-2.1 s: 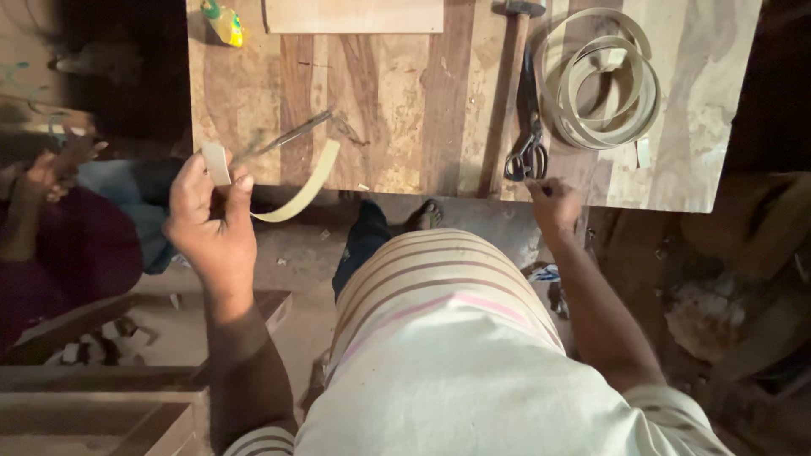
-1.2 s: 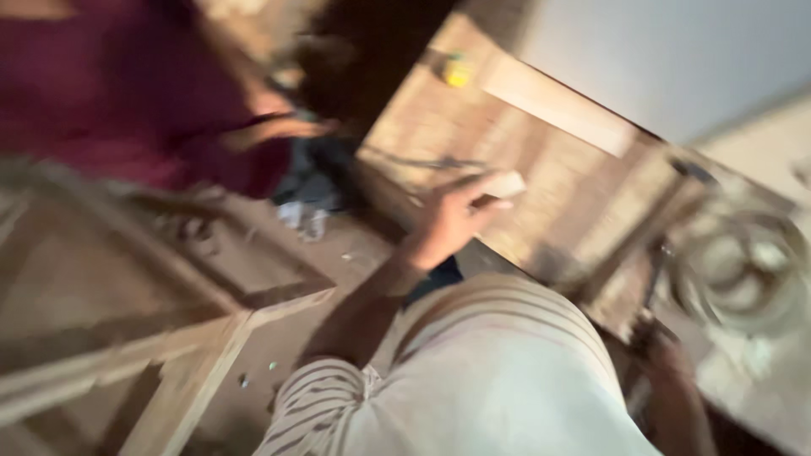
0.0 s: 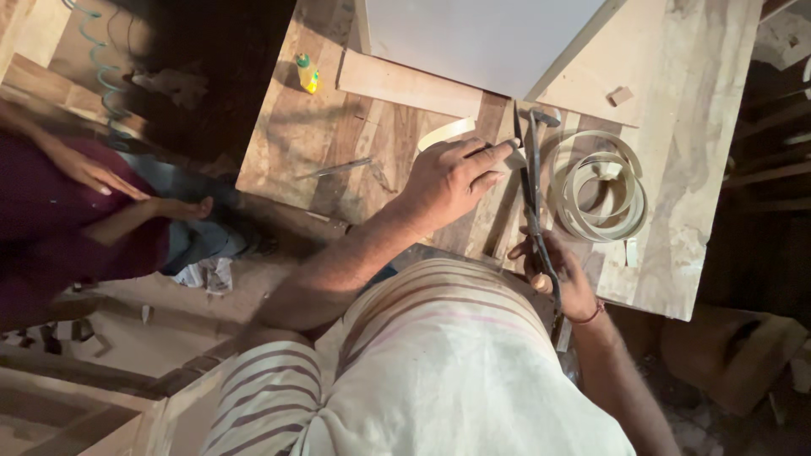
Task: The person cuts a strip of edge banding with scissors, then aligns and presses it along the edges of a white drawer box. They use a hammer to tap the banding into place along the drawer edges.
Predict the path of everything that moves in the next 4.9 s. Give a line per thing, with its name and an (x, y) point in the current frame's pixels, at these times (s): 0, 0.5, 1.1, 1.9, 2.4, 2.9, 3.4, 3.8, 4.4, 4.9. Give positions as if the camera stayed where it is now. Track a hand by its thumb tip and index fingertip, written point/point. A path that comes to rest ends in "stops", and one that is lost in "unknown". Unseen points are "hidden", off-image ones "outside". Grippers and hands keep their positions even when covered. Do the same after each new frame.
right hand: (536, 284)/(524, 230) (532, 282)/(523, 231) (533, 283)/(522, 234) (531, 281)/(521, 233) (531, 283)/(522, 234) (530, 283)/(523, 233) (532, 283)/(519, 236) (532, 285)/(518, 240) (528, 285)/(518, 242) (514, 278)/(516, 244)

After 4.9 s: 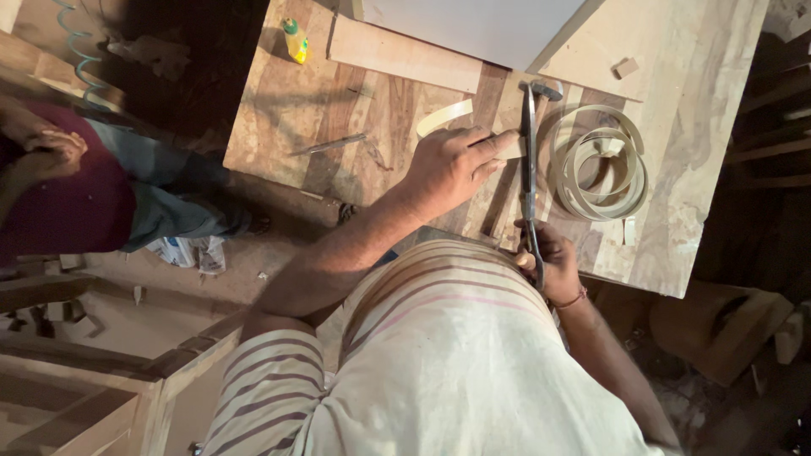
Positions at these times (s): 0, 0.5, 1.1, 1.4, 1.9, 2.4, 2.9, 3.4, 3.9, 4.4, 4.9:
short cream edge banding strip: (440, 117) (456, 114) (503, 146) (438, 128) (429, 121) (429, 124) (426, 126) (427, 127) (433, 125) (435, 123) (495, 140)
left hand: (498, 167)/(514, 129) (491, 155)/(488, 118) (492, 167)/(500, 133) (491, 166)/(501, 132) (491, 167)/(499, 134) (490, 166)/(499, 133) (490, 168)/(499, 135) (490, 169)/(500, 134) (491, 170)/(502, 136) (491, 168)/(503, 136) (494, 165)/(500, 129)

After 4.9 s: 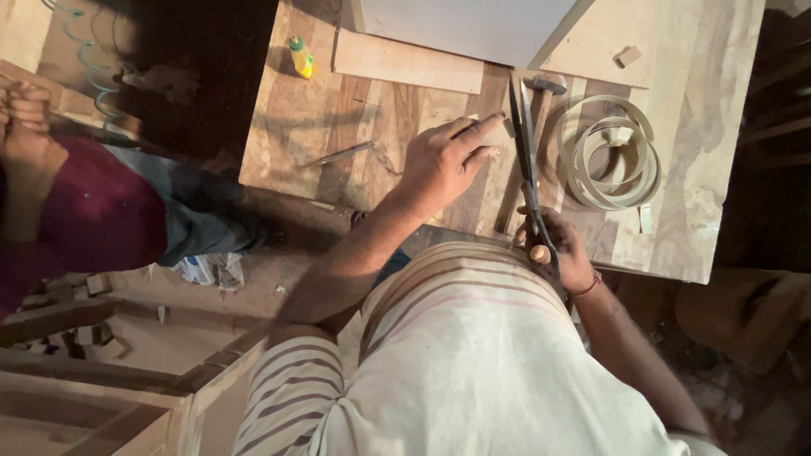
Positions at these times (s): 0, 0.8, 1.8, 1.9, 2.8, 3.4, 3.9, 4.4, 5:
short cream edge banding strip: (494, 128) (444, 109) (428, 108) stops
left hand: (496, 153)/(498, 117) (496, 138)/(485, 97) (492, 143)/(494, 106) stops
right hand: (536, 255)/(523, 212) (519, 238)/(535, 226) (532, 244)/(518, 201) stops

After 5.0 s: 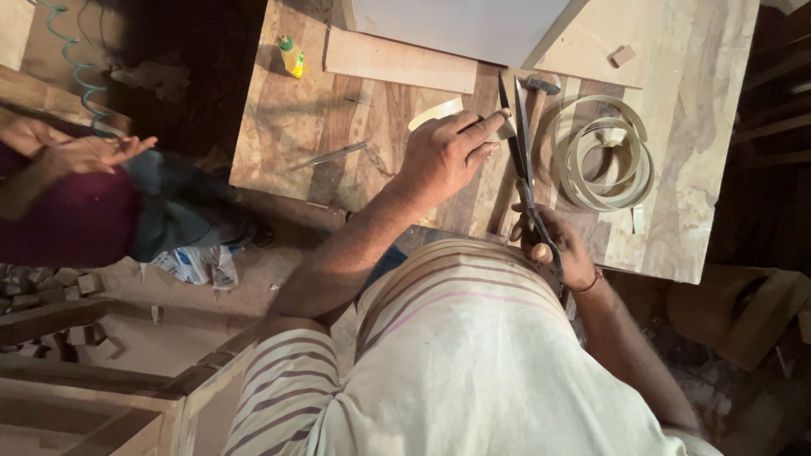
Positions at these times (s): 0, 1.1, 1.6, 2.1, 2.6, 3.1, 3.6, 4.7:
short cream edge banding strip: (432, 113) (435, 115) (469, 116) (464, 113) (453, 115) (454, 122) (450, 117) (444, 119)

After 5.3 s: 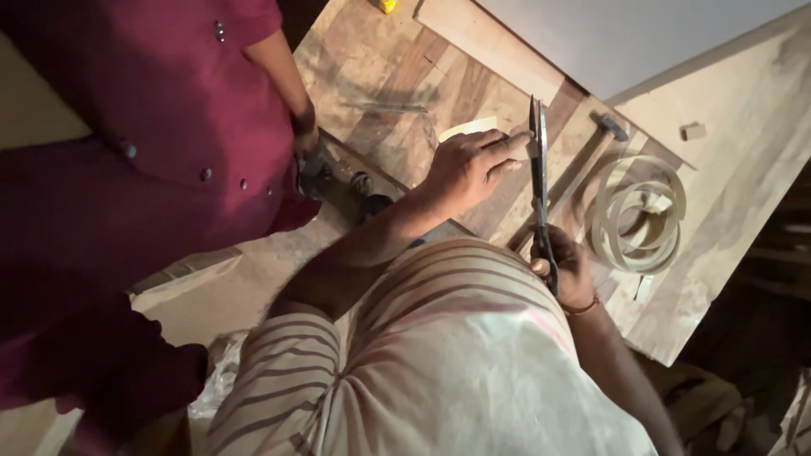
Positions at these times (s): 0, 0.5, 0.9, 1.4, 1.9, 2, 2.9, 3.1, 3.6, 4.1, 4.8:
short cream edge banding strip: (465, 128) (477, 117) (454, 90) (499, 107) (581, 78) (582, 66) outside outside outside outside outside
large black scissors: (540, 206) (561, 188) (529, 201) (522, 201) (497, 244) stops
left hand: (515, 165)/(528, 131) (516, 154)/(523, 118) (515, 128)/(505, 84) (522, 120)/(516, 77) (580, 48)/(577, 2) (587, 31)/outside outside outside outside outside outside
right hand: (533, 266)/(532, 228) (532, 232)/(551, 208) (518, 239)/(537, 231) (512, 239)/(535, 226) (550, 107)/(604, 77) (564, 94)/(608, 66) outside outside (726, 10)/outside (715, 21)/outside (695, 24)/outside

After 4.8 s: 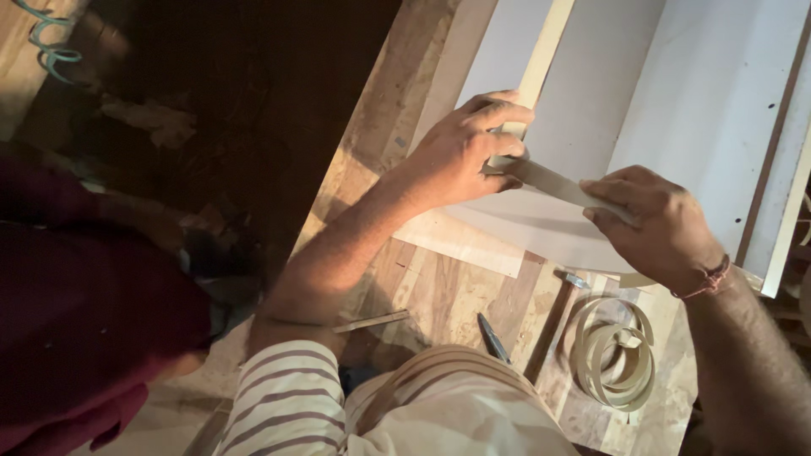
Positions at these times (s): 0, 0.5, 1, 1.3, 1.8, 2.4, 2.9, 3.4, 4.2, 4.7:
short cream edge banding strip: (577, 194) (570, 193) (567, 188) (583, 192) (606, 195) (626, 214) (614, 215) (616, 215) (643, 206) (633, 215)
left hand: (516, 184)/(513, 160) (506, 208)/(530, 127) (495, 174)/(500, 155) (505, 172)/(508, 148) (505, 156)/(510, 134) (496, 160)/(502, 134) (492, 159)/(499, 136) (495, 161)/(502, 137) (524, 158)/(538, 113) (563, 193)/(570, 174)
right hand: (591, 212)/(588, 186) (584, 211)/(579, 184) (580, 209)/(588, 172) (638, 243)/(644, 208) (684, 260)/(689, 230) (714, 279)/(714, 250) (714, 263)/(700, 252) (708, 262)/(700, 250) (638, 238)/(645, 212) (639, 231)/(645, 221)

